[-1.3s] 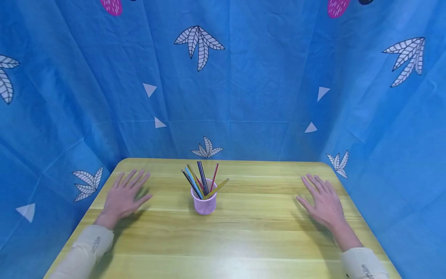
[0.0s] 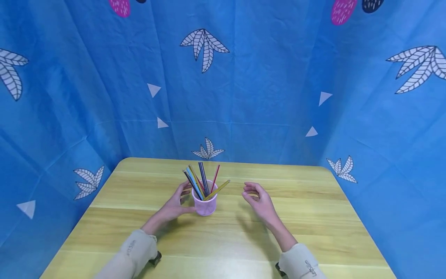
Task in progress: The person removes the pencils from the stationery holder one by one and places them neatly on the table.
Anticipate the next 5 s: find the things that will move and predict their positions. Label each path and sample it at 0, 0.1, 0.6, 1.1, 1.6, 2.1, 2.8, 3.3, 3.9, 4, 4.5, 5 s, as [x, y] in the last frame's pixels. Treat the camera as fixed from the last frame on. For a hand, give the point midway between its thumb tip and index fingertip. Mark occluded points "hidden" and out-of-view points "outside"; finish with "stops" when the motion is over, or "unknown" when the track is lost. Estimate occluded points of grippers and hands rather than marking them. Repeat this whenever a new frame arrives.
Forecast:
yellow pencil with eraser: [219, 190] [219, 190] [219, 190] [217, 191] [217, 190] [218, 189] [223, 185] [231, 178] [241, 173] [244, 173] [247, 174] [245, 181]
left hand: [197, 194] [199, 195] [205, 195] stops
right hand: [245, 187] [240, 187] [227, 187] [223, 187] [222, 187] [223, 185] [230, 176] [239, 166] [250, 160] [252, 159] [254, 159] [251, 163]

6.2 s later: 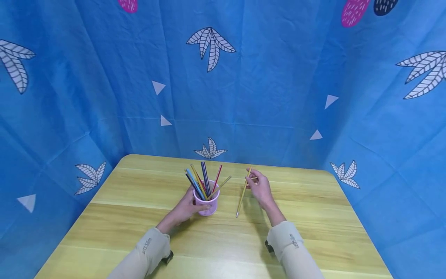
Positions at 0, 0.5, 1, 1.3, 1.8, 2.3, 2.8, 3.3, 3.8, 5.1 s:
yellow pencil with eraser: [244, 192] [240, 194] [238, 199] [236, 201] [234, 203] [234, 203] [234, 203] [233, 203] [237, 206] [237, 206]
right hand: [248, 173] [247, 177] [243, 180] [241, 184] [240, 187] [239, 188] [239, 188] [240, 189] [236, 182] [222, 184]

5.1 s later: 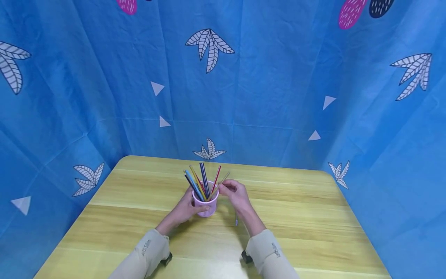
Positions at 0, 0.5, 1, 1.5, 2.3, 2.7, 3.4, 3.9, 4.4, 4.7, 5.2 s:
yellow pencil with eraser: [220, 186] [223, 180] [231, 173] [239, 168] [250, 171] [251, 175] [249, 187] [247, 193] [245, 196] [245, 197] [243, 199]
right hand: [221, 185] [227, 175] [237, 165] [245, 160] [255, 162] [255, 166] [253, 177] [250, 181] [247, 184] [246, 186] [245, 188]

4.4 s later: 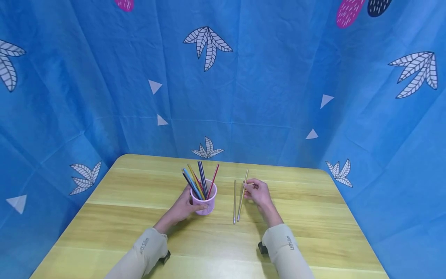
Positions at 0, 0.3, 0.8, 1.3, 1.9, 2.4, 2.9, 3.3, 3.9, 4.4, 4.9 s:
yellow pencil with eraser: [243, 195] [242, 196] [240, 198] [237, 200] [235, 202] [236, 201] [234, 201] [233, 203] [231, 203] [232, 213] [232, 213]
right hand: [245, 183] [244, 185] [243, 187] [241, 188] [239, 191] [238, 191] [237, 191] [237, 191] [237, 192] [240, 186] [227, 178]

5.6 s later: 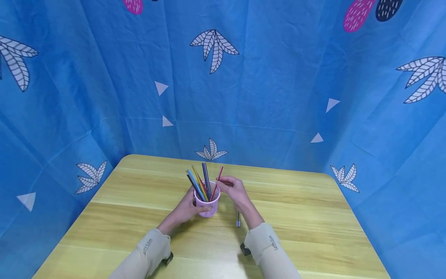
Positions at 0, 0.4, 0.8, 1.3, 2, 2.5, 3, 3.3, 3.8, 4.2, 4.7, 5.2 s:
red pencil with eraser: [217, 184] [217, 183] [217, 183] [220, 180] [224, 178] [227, 176] [232, 172] [237, 170] [244, 171] [250, 173] [253, 178] [255, 180]
right hand: [219, 181] [218, 181] [219, 178] [223, 175] [229, 169] [232, 166] [237, 162] [242, 161] [248, 161] [253, 163] [258, 167] [258, 170]

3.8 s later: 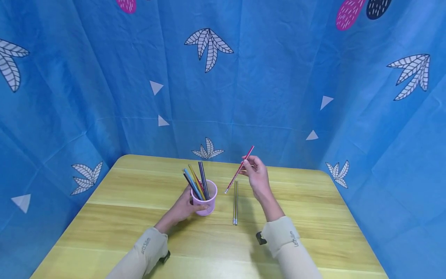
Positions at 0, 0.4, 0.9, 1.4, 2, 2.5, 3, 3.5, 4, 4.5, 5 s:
red pencil with eraser: [240, 169] [246, 171] [249, 176] [251, 178] [249, 184] [247, 191] [245, 196] [244, 198] [242, 199] stops
right hand: [244, 159] [249, 161] [253, 165] [254, 168] [252, 173] [250, 179] [247, 184] [246, 186] [243, 188] [242, 189] [240, 190]

